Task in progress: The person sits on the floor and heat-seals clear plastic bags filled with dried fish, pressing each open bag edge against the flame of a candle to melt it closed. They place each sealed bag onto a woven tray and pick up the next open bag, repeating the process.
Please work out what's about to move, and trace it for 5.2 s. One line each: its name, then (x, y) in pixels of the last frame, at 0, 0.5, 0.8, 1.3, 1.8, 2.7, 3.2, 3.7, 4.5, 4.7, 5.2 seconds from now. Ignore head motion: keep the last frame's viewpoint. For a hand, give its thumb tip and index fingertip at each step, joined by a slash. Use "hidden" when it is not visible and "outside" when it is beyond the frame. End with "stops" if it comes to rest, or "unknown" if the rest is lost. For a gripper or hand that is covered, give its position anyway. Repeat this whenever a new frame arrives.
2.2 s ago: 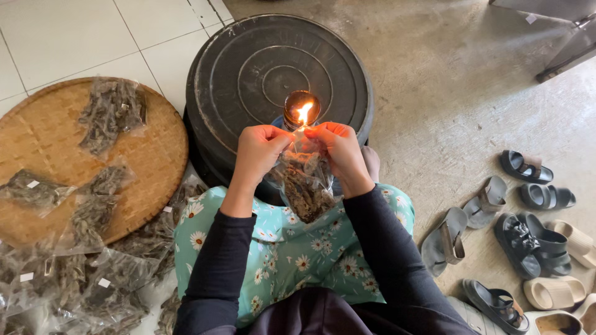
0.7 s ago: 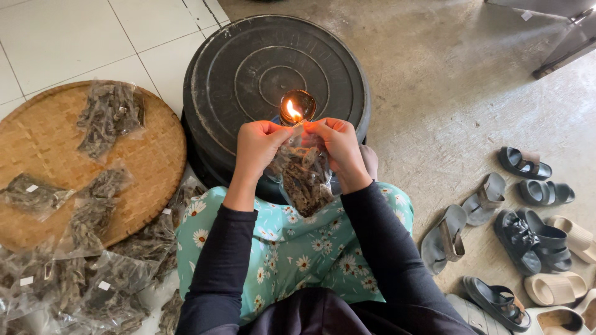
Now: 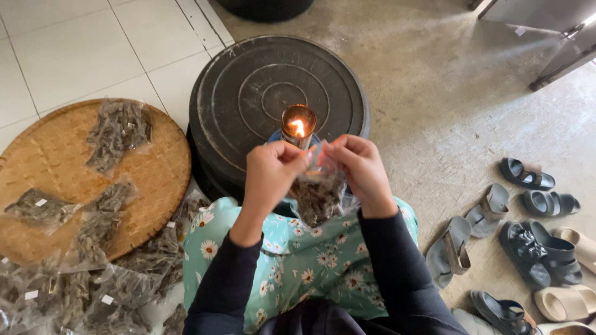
clear plastic bag of dried fish: (319, 191) (345, 225) (346, 232) (334, 229) (19, 245) (67, 239) stops
clear plastic bag of dried fish: (110, 145) (110, 145) (110, 145) (110, 145) (110, 145) (110, 145) (101, 152) (101, 144) (318, 194) (330, 190) (327, 222)
left hand: (308, 155)/(303, 157) (337, 215)/(324, 217) (336, 225)/(326, 220) (316, 220)/(303, 219) outside (125, 125)/(126, 99) (113, 125)/(118, 125) (83, 138)/(89, 135) (293, 163)/(284, 146) (293, 174)/(321, 147) (271, 200)/(321, 193)
right hand: (329, 144)/(330, 152) (347, 237)/(352, 178) (368, 267)/(399, 160) (369, 229)/(386, 173) (280, 232)/(276, 216) (290, 224)/(296, 224) (286, 225)/(292, 224) (280, 230)/(286, 227) (350, 151)/(346, 147) (366, 161)/(366, 159) (345, 196)/(345, 188)

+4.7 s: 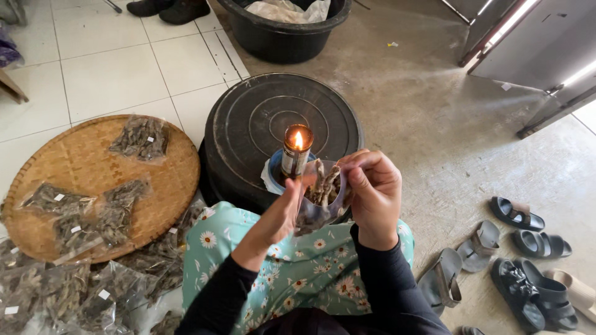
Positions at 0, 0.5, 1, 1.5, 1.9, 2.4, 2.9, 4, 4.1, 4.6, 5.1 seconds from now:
clear plastic bag of dried fish: (321, 194) (318, 226) (275, 188) (251, 166) (252, 168) (258, 177) (249, 174) (266, 205) (270, 207) (308, 243) (301, 223)
left hand: (290, 180)/(318, 163) (269, 208)/(315, 207) (249, 190)/(266, 173) (219, 179)/(233, 156) (219, 178)/(240, 156) (243, 181)/(258, 165) (232, 182)/(248, 167) (247, 204)/(264, 188) (247, 206)/(265, 190) (286, 227)/(312, 226) (289, 230)/(278, 208)
right hand: (352, 169)/(353, 168) (333, 195)/(333, 190) (303, 197)/(306, 181) (308, 220)/(303, 209) (316, 212)/(318, 210) (306, 194)/(301, 194) (296, 202)/(285, 187) (370, 224)/(390, 205) (362, 251)/(371, 234) (329, 241)/(329, 209) (325, 200)/(320, 199)

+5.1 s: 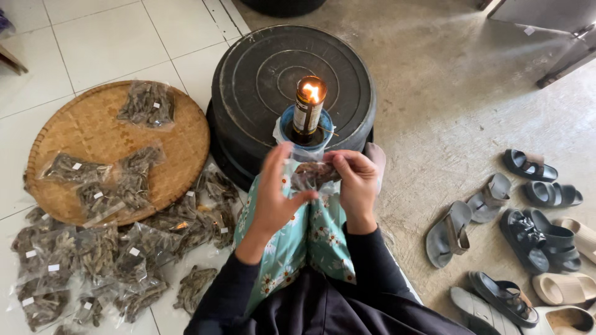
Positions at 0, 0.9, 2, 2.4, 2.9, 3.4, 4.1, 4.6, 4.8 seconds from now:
clear plastic bag of dried fish: (316, 178) (312, 166) (316, 160) (328, 156) (328, 157) (324, 160) (319, 166) stops
left hand: (304, 186)/(291, 166) (308, 154)/(301, 143) (293, 126)/(294, 120) (326, 145)/(323, 138) (317, 138)/(319, 133) (309, 137)/(310, 126) (299, 142)/(300, 128) (304, 149)/(308, 144) (307, 154)/(306, 154)
right hand: (338, 155)/(333, 154) (316, 155)/(318, 144) (347, 162)/(328, 132) (341, 146)/(336, 141) (353, 139)/(346, 132) (356, 140)/(352, 134) (343, 151)/(346, 135) (348, 152)/(347, 140) (350, 151)/(351, 150)

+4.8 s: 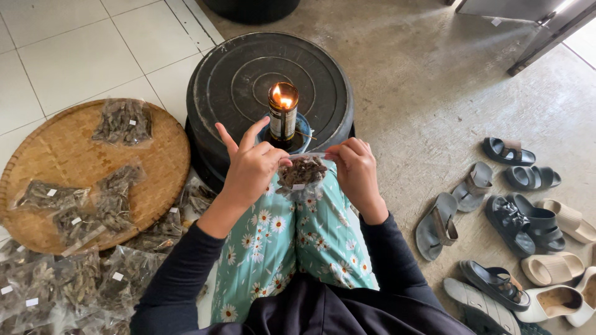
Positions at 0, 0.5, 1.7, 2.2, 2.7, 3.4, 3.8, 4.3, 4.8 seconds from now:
clear plastic bag of dried fish: (301, 174) (305, 180) (345, 170) (310, 185) (305, 175) (298, 184) (311, 178) (300, 172) (291, 166)
left hand: (286, 160)/(285, 160) (303, 167)/(301, 154) (246, 168)/(247, 169) (300, 173)/(299, 164) (296, 166)/(296, 164) (290, 170)/(287, 170) (294, 144)/(292, 147) (288, 134)/(285, 136) (277, 127)/(274, 130)
right hand: (329, 154)/(330, 152) (322, 158)/(320, 157) (367, 151)/(360, 151) (325, 163)/(319, 162) (306, 163)/(303, 158) (317, 155)/(319, 158) (326, 136)/(318, 138) (302, 128)/(296, 132) (291, 123)/(288, 125)

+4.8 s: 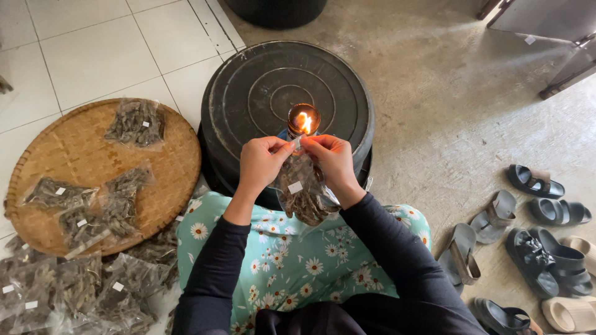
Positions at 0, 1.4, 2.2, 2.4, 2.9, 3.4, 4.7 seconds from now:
clear plastic bag of dried fish: (304, 185) (312, 182) (317, 179) (317, 179) (321, 176) (323, 174) (328, 168)
right hand: (308, 141)/(304, 142) (319, 136)/(314, 138) (324, 132)/(320, 134) (324, 131)/(321, 135) (328, 129)/(324, 132) (330, 128)/(327, 130) (341, 123)/(339, 126)

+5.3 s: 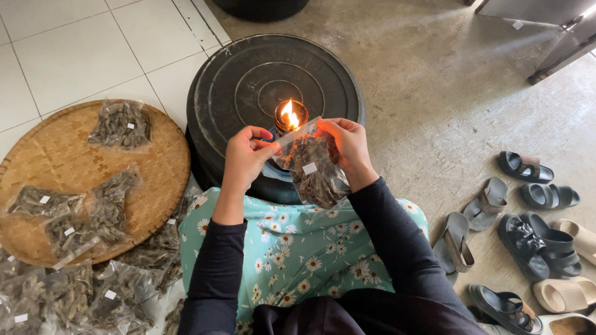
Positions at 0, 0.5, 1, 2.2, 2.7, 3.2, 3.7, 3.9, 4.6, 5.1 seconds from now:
clear plastic bag of dried fish: (315, 167) (320, 164) (325, 161) (336, 158) (340, 157) (337, 157) (330, 157) (327, 158) (317, 162) (311, 166)
left hand: (277, 145)/(270, 136) (279, 142)/(271, 133) (284, 139)/(270, 126) (295, 134)/(271, 132) (299, 133)/(276, 132) (293, 135)/(270, 133) (286, 137)/(263, 135) (283, 139)/(260, 137) (271, 145)/(251, 143) (263, 152)/(244, 151)
right hand: (323, 119)/(322, 125) (331, 118)/(329, 121) (337, 117)/(336, 119) (351, 115)/(350, 117) (354, 113)/(354, 115) (350, 112)/(349, 115) (340, 111)/(340, 114) (338, 113)/(337, 118) (326, 115)/(324, 119) (317, 120)/(316, 125)

